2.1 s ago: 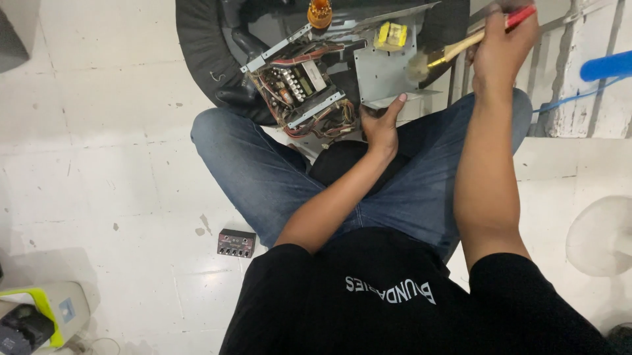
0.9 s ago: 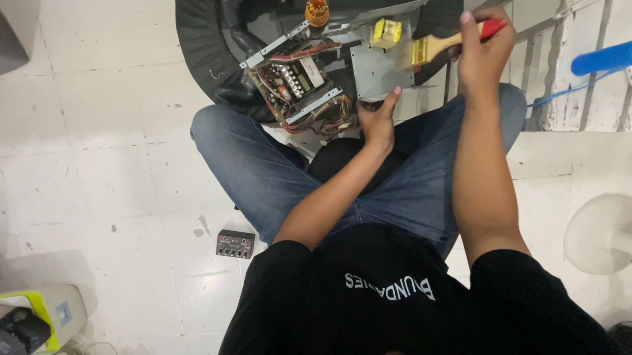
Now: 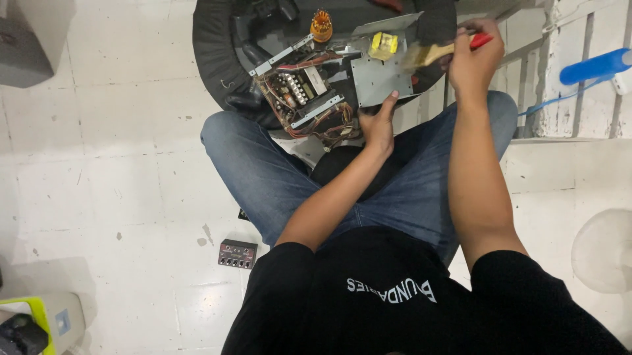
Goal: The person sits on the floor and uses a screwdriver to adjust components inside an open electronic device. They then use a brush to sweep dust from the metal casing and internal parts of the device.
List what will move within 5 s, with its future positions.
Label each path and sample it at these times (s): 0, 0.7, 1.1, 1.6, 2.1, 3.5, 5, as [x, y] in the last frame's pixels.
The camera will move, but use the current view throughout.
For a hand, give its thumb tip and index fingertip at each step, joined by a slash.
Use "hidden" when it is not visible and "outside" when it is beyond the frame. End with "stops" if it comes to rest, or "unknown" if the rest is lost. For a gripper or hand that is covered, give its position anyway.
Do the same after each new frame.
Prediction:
wooden paintbrush with red tip: [442, 50] [430, 36] [419, 42] [371, 70] [384, 80] [442, 57] [426, 37]
right hand: [458, 33]/[456, 29] [433, 36]/[443, 30] [421, 41]/[432, 37] [381, 79]/[379, 72] [394, 76]/[392, 71] [461, 37]/[471, 34] [443, 20]/[451, 29]

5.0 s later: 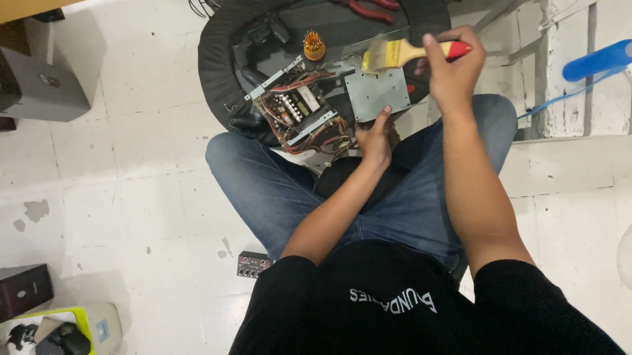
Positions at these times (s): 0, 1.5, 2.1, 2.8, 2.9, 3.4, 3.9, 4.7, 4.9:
wooden paintbrush with red tip: [413, 52] [352, 68] [422, 49] [405, 44] [406, 35] [410, 53] [352, 71] [355, 59] [355, 76]
grey metal cover with yellow transformer: [377, 79] [368, 80] [373, 77] [374, 75] [373, 76] [369, 76] stops
left hand: [386, 107]/[370, 103] [385, 107]/[374, 111] [383, 101]/[378, 110] [379, 94]/[375, 105] [379, 94]/[376, 100] [377, 93]/[379, 103] [373, 99]/[378, 106] [363, 97]/[371, 102] [365, 98]/[372, 103]
right hand: [428, 34]/[437, 42] [359, 72]/[363, 67] [426, 53]/[430, 49] [417, 40]/[426, 42] [414, 35]/[421, 39] [416, 54]/[422, 52] [356, 79]/[350, 70] [364, 68]/[357, 64] [363, 76]/[359, 72]

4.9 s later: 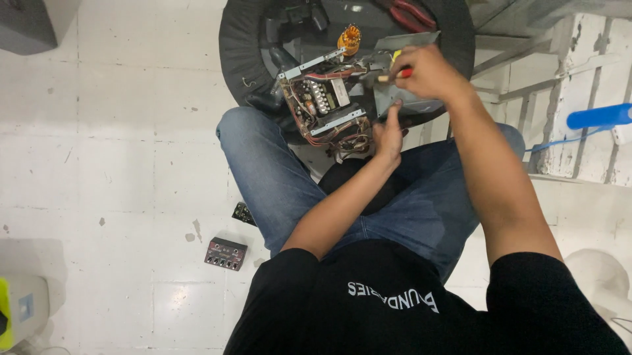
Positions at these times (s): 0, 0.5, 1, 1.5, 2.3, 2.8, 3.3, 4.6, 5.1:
wooden paintbrush with red tip: [387, 78] [401, 78] [400, 80] [419, 81] [438, 90] [446, 94] [471, 68] [465, 47] [456, 52]
grey metal cover with yellow transformer: [403, 79] [406, 82] [407, 77] [410, 77] [406, 85] [405, 85] [406, 84] [409, 74] [413, 69]
left hand: [399, 101]/[397, 108] [398, 103]/[392, 109] [398, 110]/[388, 114] [398, 115]/[393, 109] [397, 128]/[388, 114] [397, 128]/[390, 116] [395, 124]/[391, 113] [403, 101]/[397, 114] [398, 112]/[380, 41]
right hand: [395, 80]/[392, 75] [411, 83]/[407, 77] [409, 71]/[421, 58] [427, 67]/[434, 62] [447, 74]/[455, 66] [454, 68]/[463, 72] [477, 50]/[489, 46] [475, 34]/[483, 34] [470, 41]/[480, 37]

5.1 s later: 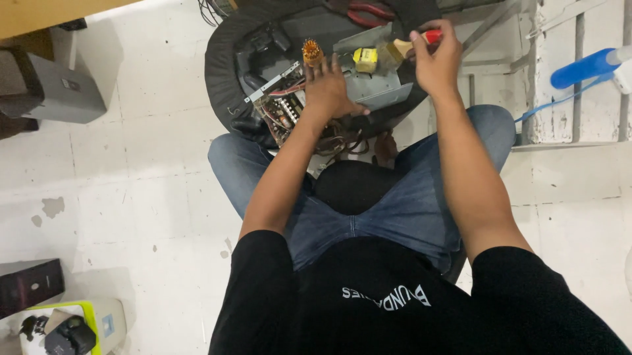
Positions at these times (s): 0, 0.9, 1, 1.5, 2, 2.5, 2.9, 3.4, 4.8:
wooden paintbrush with red tip: [407, 46] [345, 48] [365, 44] [383, 37] [407, 27] [396, 25] [361, 35] [365, 30] [402, 57]
left hand: [368, 114]/[337, 53] [361, 110]/[350, 96] [361, 108]/[350, 97] [359, 105]/[352, 93] [361, 106]/[351, 90] [360, 104]/[351, 87] [361, 103]/[350, 85] [360, 101]/[350, 84] [354, 111]/[359, 105]
right hand: [417, 33]/[425, 26] [355, 44]/[361, 33] [375, 40]/[382, 26] [390, 31]/[396, 17] [418, 24]/[424, 14] [403, 25]/[408, 16] [376, 35]/[372, 29] [387, 33]/[380, 27] [416, 19]/[428, 32]

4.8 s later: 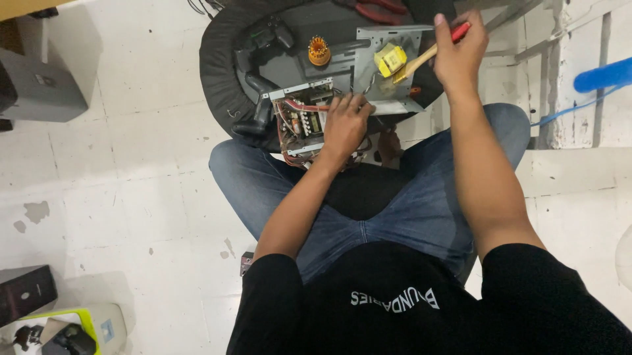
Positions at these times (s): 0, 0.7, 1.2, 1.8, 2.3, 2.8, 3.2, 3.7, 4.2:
wooden paintbrush with red tip: [423, 58] [488, 56] [433, 41] [417, 56] stops
grey metal cover with yellow transformer: [386, 67] [394, 69] [375, 54] [380, 56] [386, 48] [378, 48] [373, 54] [338, 62] [338, 62]
wire bundle with white connector: [308, 106] [308, 106] [308, 106] [308, 106] [308, 106] [308, 106] [313, 100] [305, 97] [228, 116]
left hand: [366, 113]/[371, 106] [364, 109]/[365, 104] [366, 102]/[361, 96] [370, 105]/[362, 104] [287, 94]/[279, 87] [288, 105]/[270, 100] [306, 109]/[302, 99] [288, 98]/[280, 95] [240, 115]/[238, 107]
right hand: [438, 16]/[450, 30] [519, 19]/[525, 38] [434, 50]/[438, 42] [397, 68]/[400, 56] [410, 48]/[410, 40] [412, 23]/[415, 26] [404, 18]/[413, 17] [353, 53]/[352, 52] [323, 78]/[327, 76]

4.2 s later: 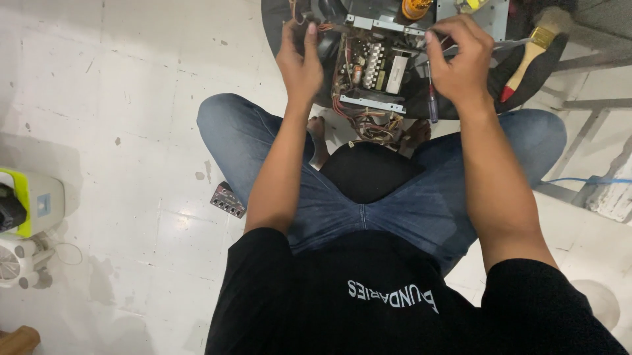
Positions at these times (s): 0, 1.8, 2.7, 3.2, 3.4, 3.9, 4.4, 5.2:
wooden paintbrush with red tip: [530, 54] [530, 54] [466, 42] [322, 26] [326, 12] [317, 22] [322, 19] [329, 58]
wire bundle with white connector: [304, 24] [279, 14] [273, 23] [268, 29] [258, 24] [260, 18] [257, 17] [252, 8]
left hand: [309, 30]/[306, 19] [286, 17]/[283, 13] unknown
right hand: [429, 31]/[432, 31] [577, 14]/[589, 7] [477, 52]/[494, 45] [324, 27]/[326, 16] outside outside [332, 12]/[334, 5] [338, 54]/[339, 49]

